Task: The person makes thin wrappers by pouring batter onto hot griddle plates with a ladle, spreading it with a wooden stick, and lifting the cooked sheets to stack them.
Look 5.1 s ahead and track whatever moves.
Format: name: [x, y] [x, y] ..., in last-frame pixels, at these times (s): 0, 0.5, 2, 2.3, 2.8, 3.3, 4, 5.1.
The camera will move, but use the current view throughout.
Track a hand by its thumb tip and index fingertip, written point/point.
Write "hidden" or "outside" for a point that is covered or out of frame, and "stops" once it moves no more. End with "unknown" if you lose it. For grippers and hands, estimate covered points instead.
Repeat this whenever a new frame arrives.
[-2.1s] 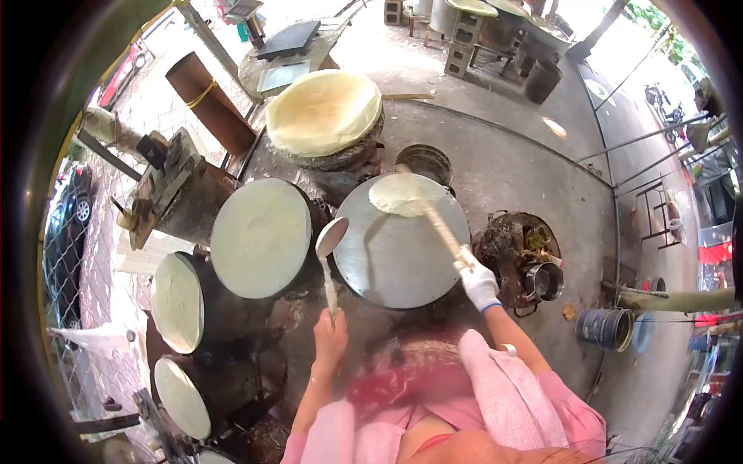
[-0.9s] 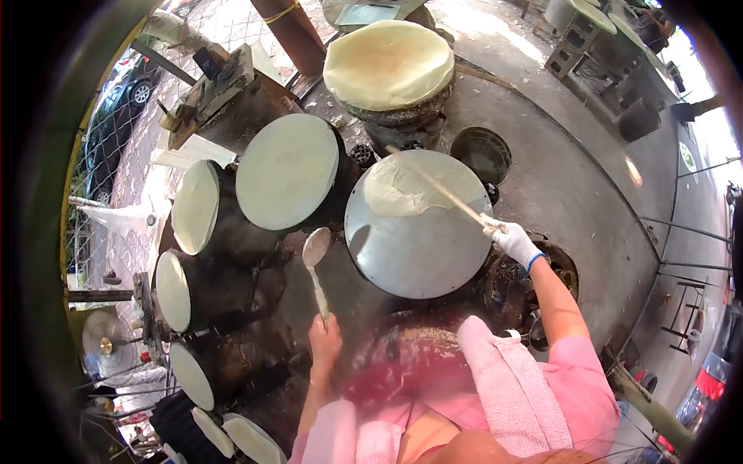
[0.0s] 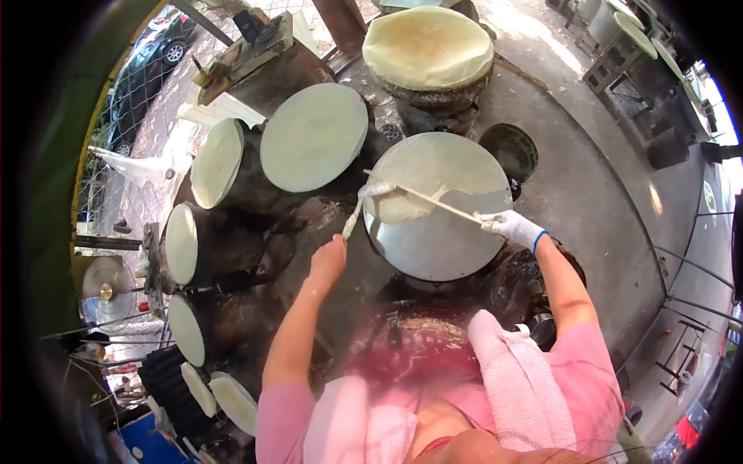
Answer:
metal ladle: [358, 211] [378, 275] [329, 300] [329, 306] [347, 291] [396, 225] [416, 248] [188, 322]
long flat wooden stick: [434, 202] [455, 252] [444, 257] [481, 179] [496, 260] [497, 251] [467, 273] [227, 247]
left hand: [345, 245]/[337, 245] [359, 310]/[354, 309] [342, 338]/[343, 343] [344, 344]/[344, 349] [359, 333]/[359, 337] [394, 259]/[389, 266] [425, 260]/[424, 266] [194, 338]/[198, 338]
right hand: [484, 229]/[478, 220] [444, 307]/[438, 308] [471, 306]/[475, 300] [513, 224]/[524, 209] [495, 305]/[495, 293] [502, 293]/[502, 281] [460, 306]/[461, 297] [261, 266]/[258, 253]

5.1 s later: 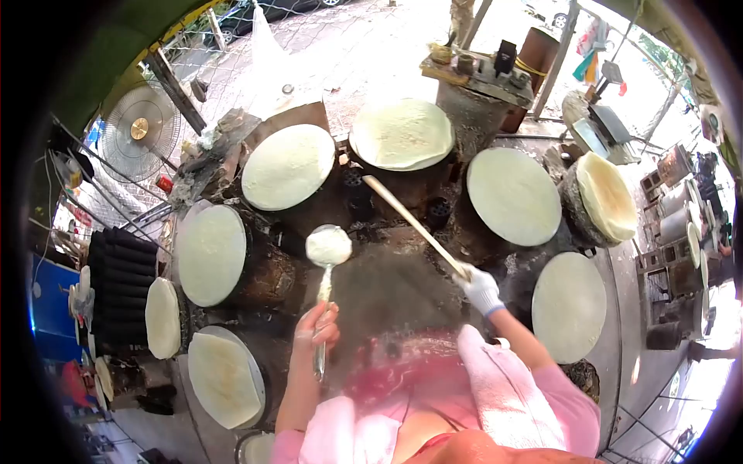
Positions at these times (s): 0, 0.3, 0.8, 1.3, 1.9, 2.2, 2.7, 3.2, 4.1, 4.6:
metal ladle: [326, 276] [274, 261] [270, 227] [255, 278] outside outside outside outside outside outside
long flat wooden stick: [418, 229] [382, 184] [380, 136] [311, 54] [136, 347] [222, 435] [241, 449] [175, 429] [158, 279] [153, 295]
thin round cooked wrapper: [402, 133] [402, 134] [399, 132] [377, 74] [154, 244] [218, 367] [222, 372] [196, 359] [173, 312] hidden
thin round cooked wrapper: [223, 378] [223, 378] [223, 378] [223, 378] [223, 378] [216, 380] [202, 383] [188, 385] [159, 320] [161, 321]
left hand: [317, 303]/[333, 307] [265, 294]/[281, 287] [267, 261]/[279, 245] [267, 315]/[269, 302] outside outside outside outside outside outside
right hand: [457, 277]/[458, 263] [424, 182]/[412, 166] [421, 122]/[409, 118] [366, 32]/[352, 31] [146, 306]/[145, 306] [218, 417]/[216, 415] [242, 437]/[228, 427] [164, 402]/[158, 398] [160, 297]/[161, 292] [163, 311]/[161, 292]

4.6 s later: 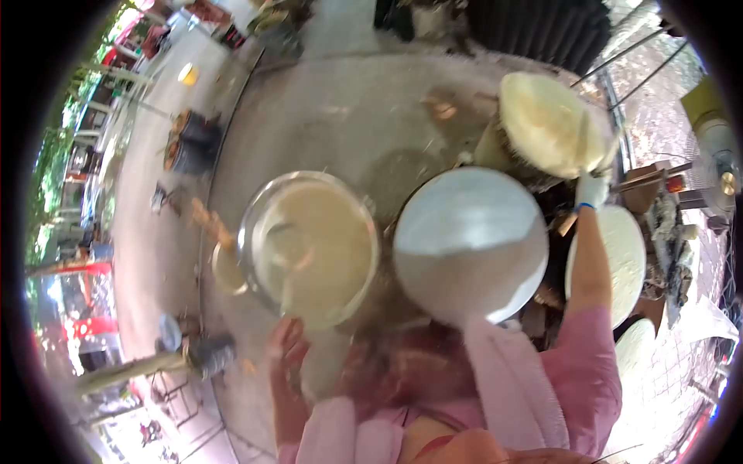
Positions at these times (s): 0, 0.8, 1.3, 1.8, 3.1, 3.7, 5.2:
metal ladle: [287, 278] [333, 295] [264, 380] [202, 299] [455, 211] [380, 246] [359, 311]
long flat wooden stick: [604, 162] [380, 344] [339, 379] [429, 371] [512, 276] [528, 265] [501, 225]
left hand: [285, 316]/[292, 324] [330, 306]/[330, 317] [258, 388]/[273, 397] [219, 322]/[232, 328] [445, 260]/[437, 257] [369, 295]/[364, 301] [376, 349]/[370, 348]
right hand: [581, 169]/[602, 174] [385, 399]/[399, 387] [368, 436]/[377, 420] [403, 421]/[418, 410] [495, 319]/[491, 314] [520, 322]/[523, 314] [547, 263]/[539, 255]

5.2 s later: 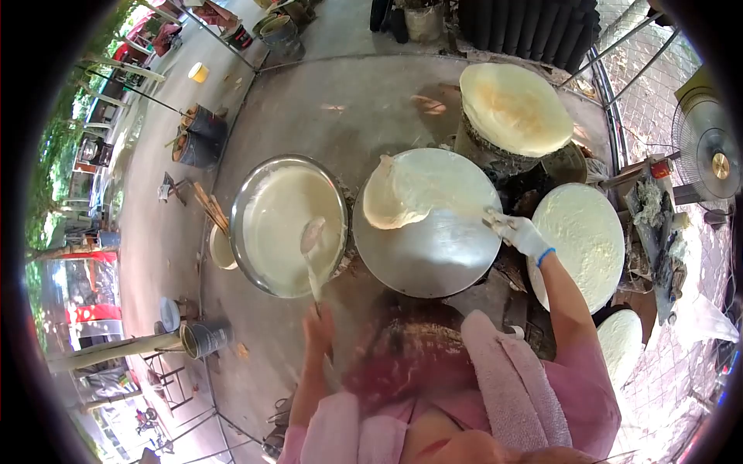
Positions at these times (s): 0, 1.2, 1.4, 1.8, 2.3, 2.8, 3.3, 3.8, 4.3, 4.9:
metal ladle: [313, 269] [376, 286] [371, 288] [259, 263] [257, 291] [291, 312] [284, 304] [328, 291] [372, 246] [386, 239]
long flat wooden stick: [447, 195] [444, 267] [455, 265] [387, 243] [429, 256] [457, 252] [482, 212] [472, 281] [487, 270] [423, 275]
left hand: [326, 305]/[322, 305] [364, 327]/[357, 326] [352, 318]/[349, 315] [269, 302]/[267, 296] [271, 323]/[272, 324] [308, 345]/[308, 349] [304, 351]/[301, 344] [339, 334]/[338, 336] [370, 275]/[365, 283] [388, 257]/[381, 263]
right hand: [495, 233]/[489, 226] [497, 296]/[491, 285] [449, 317]/[442, 315] [374, 288]/[380, 292] [428, 311]/[434, 318] [469, 299]/[471, 310] [497, 238]/[518, 224] [473, 323]/[471, 313] [491, 317]/[493, 307] [408, 330]/[413, 321]

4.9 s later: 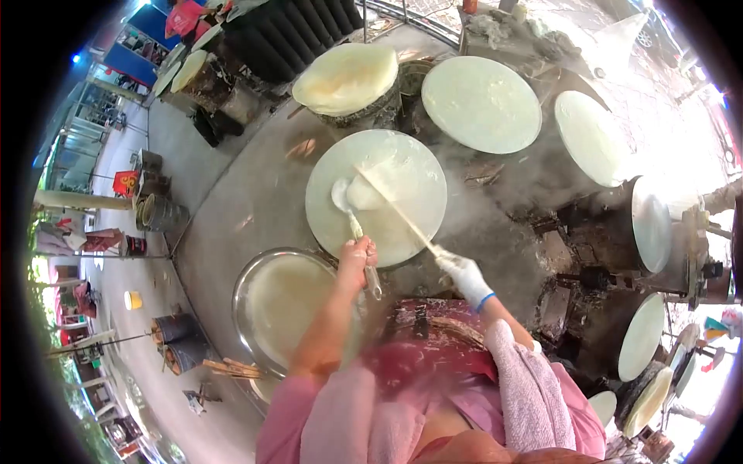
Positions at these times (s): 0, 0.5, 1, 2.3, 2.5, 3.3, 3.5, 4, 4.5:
metal ladle: [353, 223] [328, 213] [602, 201] [667, 170] [665, 169] [652, 169] [649, 169] [632, 169] [645, 180]
long flat wooden stick: [403, 217] [416, 216] [630, 248] [670, 234] [669, 248] [675, 233] [666, 228] [666, 228] [674, 225]
left hand: [368, 233]/[368, 242] [320, 240]/[334, 249] [582, 210]/[585, 230] [663, 181]/[659, 181] [661, 183]/[655, 182] [649, 190]/[646, 192] [647, 191]/[644, 193] [630, 191]/[627, 193] [639, 190]/[635, 186]
right hand: [440, 262]/[437, 257] [441, 258]/[444, 249] [612, 303]/[612, 294] [661, 247]/[657, 248] [666, 264]/[665, 267] [672, 262]/[670, 259] [670, 257]/[664, 254] [674, 260]/[669, 258] [678, 258]/[676, 254]

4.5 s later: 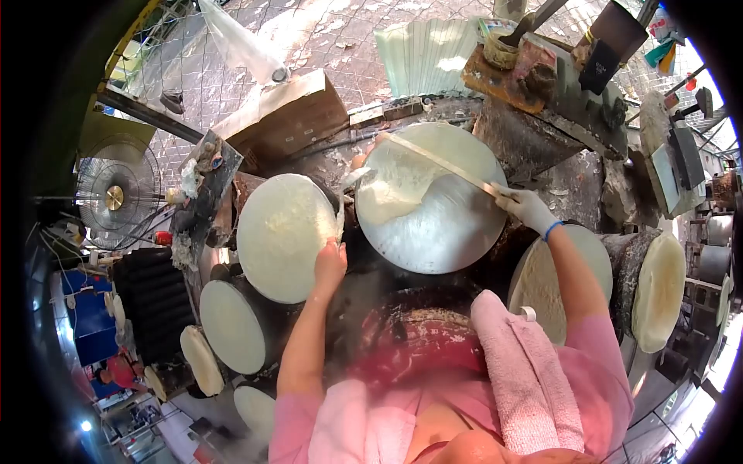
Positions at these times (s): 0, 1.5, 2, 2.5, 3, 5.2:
metal ladle: [344, 206] [286, 260] [312, 288] [326, 290] [313, 286] [356, 228]
long flat wooden stick: [447, 166] [427, 224] [462, 221] [452, 233] [481, 163] [440, 275]
left hand: [343, 244]/[336, 245] [293, 300]/[297, 303] [328, 325]/[331, 328] [343, 329]/[344, 332] [331, 328]/[333, 332] [333, 240]/[336, 249]
right hand: [499, 200]/[497, 189] [430, 283]/[436, 290] [475, 276]/[477, 284] [480, 285]/[484, 283] [490, 186]/[501, 171] [423, 308]/[430, 295]

